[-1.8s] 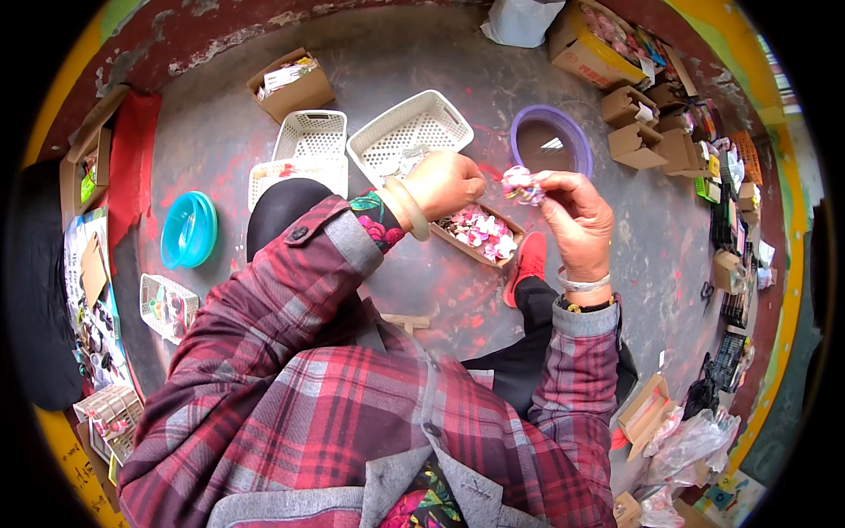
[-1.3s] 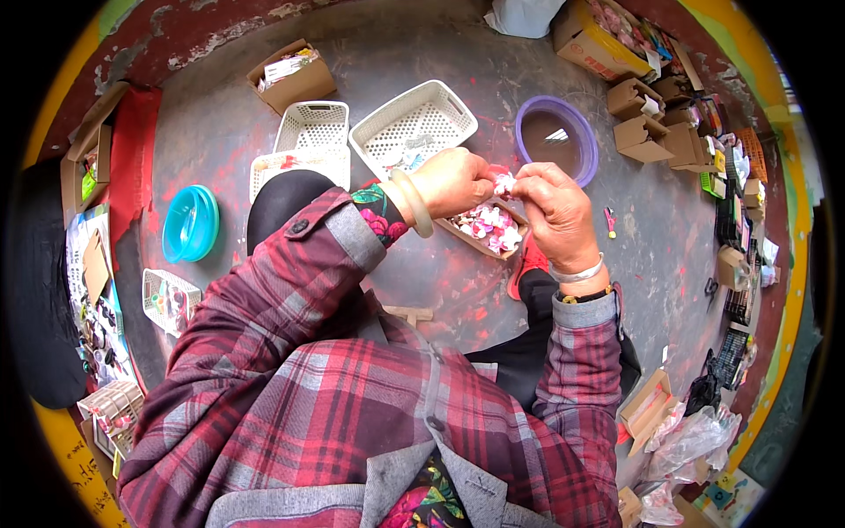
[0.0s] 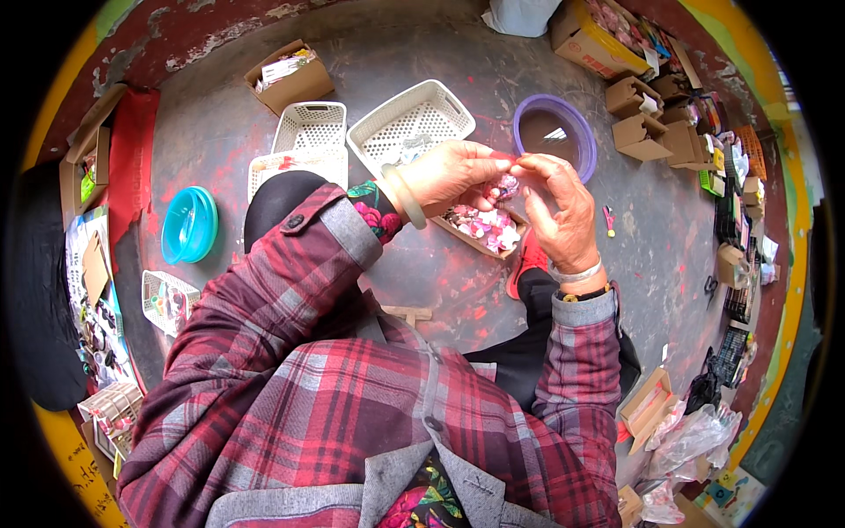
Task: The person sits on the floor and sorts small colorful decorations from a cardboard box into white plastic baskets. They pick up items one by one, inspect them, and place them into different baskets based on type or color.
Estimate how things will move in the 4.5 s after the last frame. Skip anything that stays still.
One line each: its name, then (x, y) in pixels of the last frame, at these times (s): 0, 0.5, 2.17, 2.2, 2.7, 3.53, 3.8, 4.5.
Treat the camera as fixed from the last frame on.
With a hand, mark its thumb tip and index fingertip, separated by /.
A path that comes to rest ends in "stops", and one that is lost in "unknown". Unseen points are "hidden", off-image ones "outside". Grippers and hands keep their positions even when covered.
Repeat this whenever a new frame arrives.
thin red strip: (506, 156) hidden (526, 153) (525, 153) (508, 163) (550, 175) (605, 188) hidden
right hand: (535, 192)/(528, 163) (536, 197)/(517, 156) (536, 166)/(531, 170) (535, 166)/(530, 171) (513, 174)/(515, 163) (567, 172)/(564, 167) (626, 185)/(624, 181) (644, 251)/(645, 245)

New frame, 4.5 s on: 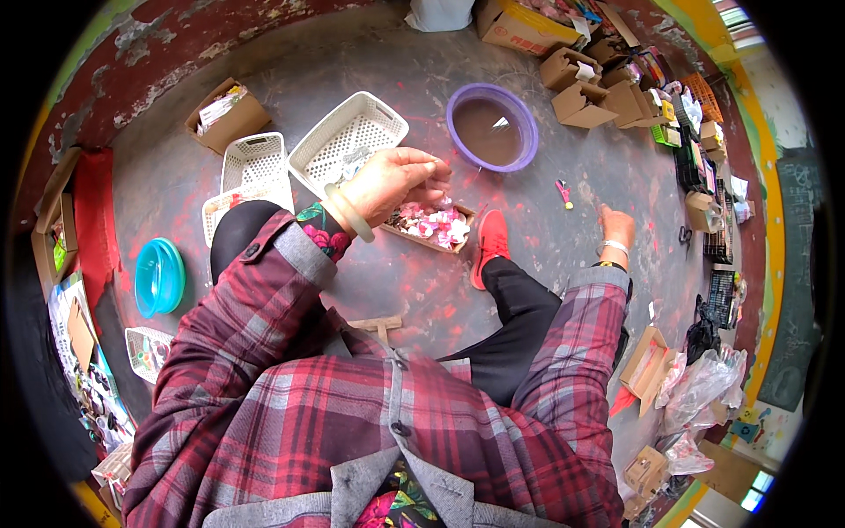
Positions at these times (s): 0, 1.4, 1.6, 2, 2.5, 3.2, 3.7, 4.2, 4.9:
small pale pink decoration: hidden (442, 201) (440, 202) (441, 199) (439, 198) (436, 201) (425, 193) (426, 216) (339, 171)
small clear plastic bag: hidden (444, 193) (442, 193) (445, 189) (442, 191) (440, 194) (426, 185) (430, 214) (346, 165)
left hand: (431, 165)/(442, 170) (437, 165)/(449, 168) (441, 172)/(448, 173) (436, 163)/(446, 170) (428, 158)/(444, 164) (447, 177)/(452, 180) (443, 162)/(448, 168) (433, 203)/(431, 199) (332, 162)/(334, 164)
right hand: (603, 218)/(603, 211) (463, 180)/(463, 177) (466, 178)/(465, 177) (475, 177)/(467, 163) (480, 185)/(465, 176) (456, 189)/(459, 183) (471, 185)/(474, 187) (465, 204)/(467, 204) (477, 197)/(480, 197)

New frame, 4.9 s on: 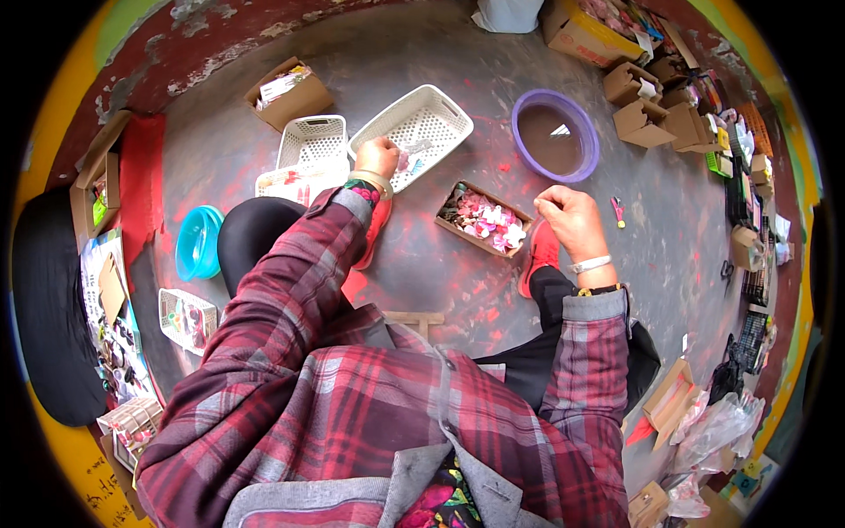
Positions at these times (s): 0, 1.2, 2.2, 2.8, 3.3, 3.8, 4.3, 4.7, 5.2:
small clear plastic bag: (408, 154) (388, 152) stops
bunch of bright pink and white decorations: (499, 222) (519, 187) (520, 175) (480, 144) (474, 147) (504, 157) (508, 155) (514, 156) (314, 76)
pink bow decoration: hidden hidden hidden hidden (522, 180) (504, 169) (507, 165) (516, 161) (326, 90)
left hand: (393, 150)/(395, 152) (480, 186)/(484, 169) (508, 174)/(503, 179) (472, 154)/(478, 146) (471, 157)/(478, 147) (487, 176)/(490, 167) (494, 198)/(498, 176) (497, 179)/(493, 166) (303, 88)/(302, 82)
right hand: (539, 203)/(541, 203) (531, 180)/(522, 172) (537, 166)/(529, 170) (506, 228)/(513, 224) (531, 196)/(529, 183) (498, 182)/(501, 167) (499, 181)/(498, 173) (508, 179)/(506, 170) (545, 210)/(540, 203)

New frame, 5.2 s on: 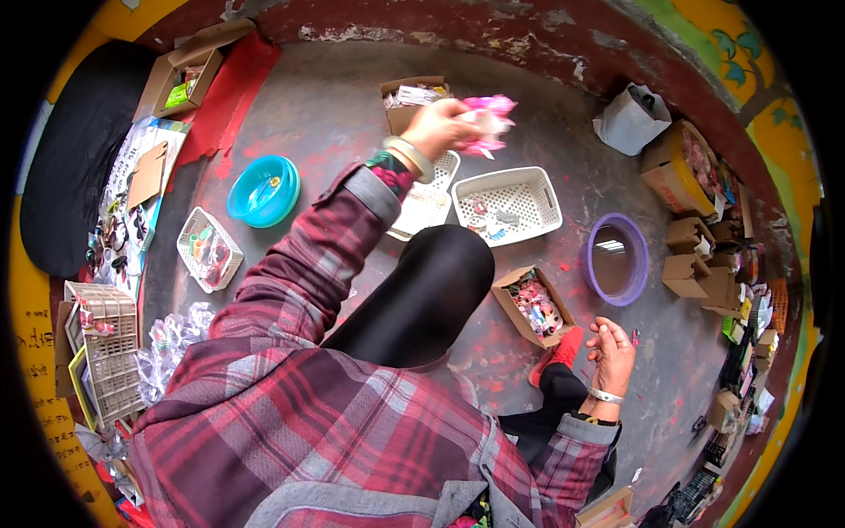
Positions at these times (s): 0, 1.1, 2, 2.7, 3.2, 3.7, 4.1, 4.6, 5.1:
shallow white perforated basket: (420, 211) (395, 209) stops
bunch of bright pink and white decorations: (486, 121) (406, 166) stops
pink bow decoration: (486, 139) (430, 178) stops
left hand: (479, 129)/(476, 121) (387, 192)/(384, 186) (372, 186)/(371, 181) (400, 214)/(417, 198) (391, 209)/(398, 200) (385, 220)/(403, 193) (382, 217)/(393, 193) (380, 207)/(396, 194) (379, 207)/(386, 198)
right hand: (604, 326)/(600, 319) (567, 311)/(561, 307) (558, 313)/(552, 309) (554, 316)/(548, 313) (547, 318)/(542, 315) (541, 318)/(537, 314) stops

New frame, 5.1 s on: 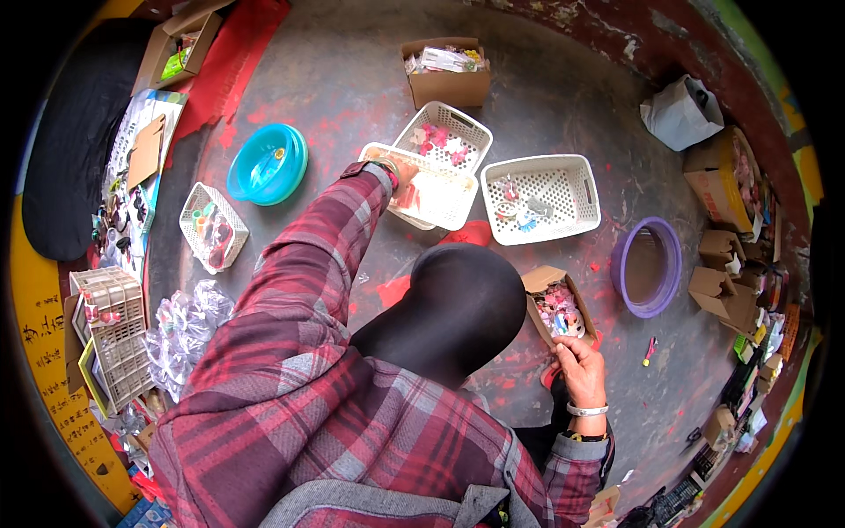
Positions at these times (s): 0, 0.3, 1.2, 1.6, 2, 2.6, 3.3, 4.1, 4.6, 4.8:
shallow white perforated basket: (419, 186) (419, 186) (410, 187) (410, 188) (410, 187) (441, 206) stops
clear bag with red seal strip: hidden hidden hidden hidden (423, 209) (451, 177) (668, 412) (652, 407) (638, 392) (619, 369)
clear bag with red seal strip: (408, 195) (423, 176) hidden hidden hidden (449, 145) (637, 337) (632, 348) (588, 153) (434, 150)
left hand: (396, 187)/(405, 176) (411, 175)/(416, 172) (420, 190)/(421, 175) (424, 184)/(427, 172) (421, 179)/(418, 175) (433, 141)/(432, 138) (640, 315)/(634, 312) (630, 355)/(622, 354) (574, 150)/(578, 143) (432, 153)/(435, 146)
right hand: (561, 347)/(556, 340) (560, 348)/(556, 341) (556, 346)/(551, 339) (557, 349)/(553, 341) (556, 349)/(553, 342) (560, 354)/(556, 345) (645, 375)/(649, 369) (640, 371)/(631, 362) (643, 359)/(633, 351) (626, 347)/(617, 342)

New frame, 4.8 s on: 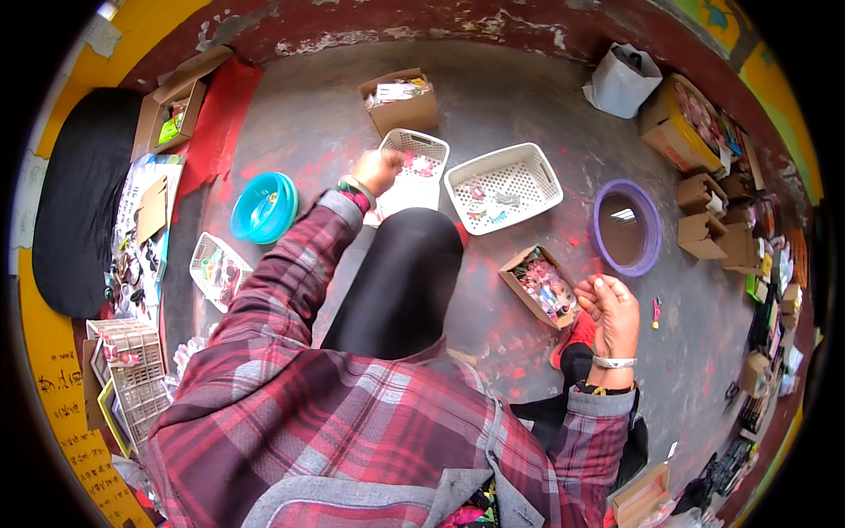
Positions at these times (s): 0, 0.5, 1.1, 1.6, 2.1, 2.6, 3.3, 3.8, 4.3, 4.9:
clear bag with red seal strip: (588, 286) (590, 274) (601, 291) (606, 288) (621, 282) (634, 287) (600, 298) (597, 300) (588, 302) (594, 297)
left hand: (398, 166)/(400, 160) (411, 183)/(410, 176) (598, 289)/(589, 286) (608, 283)/(603, 288) (603, 274)/(604, 267) (598, 281)/(626, 278) (592, 288)/(592, 287) (590, 299)/(592, 297) (579, 307)/(590, 295) (589, 296)/(582, 285)
right hand: (600, 279)/(592, 278) (595, 271)/(588, 270) (609, 294)/(607, 285) (610, 294)/(610, 294) (629, 288)/(629, 289) (632, 287)/(629, 279) (607, 299)/(605, 294) (601, 298)/(604, 298) (588, 305)/(591, 306) (592, 295)/(599, 297)

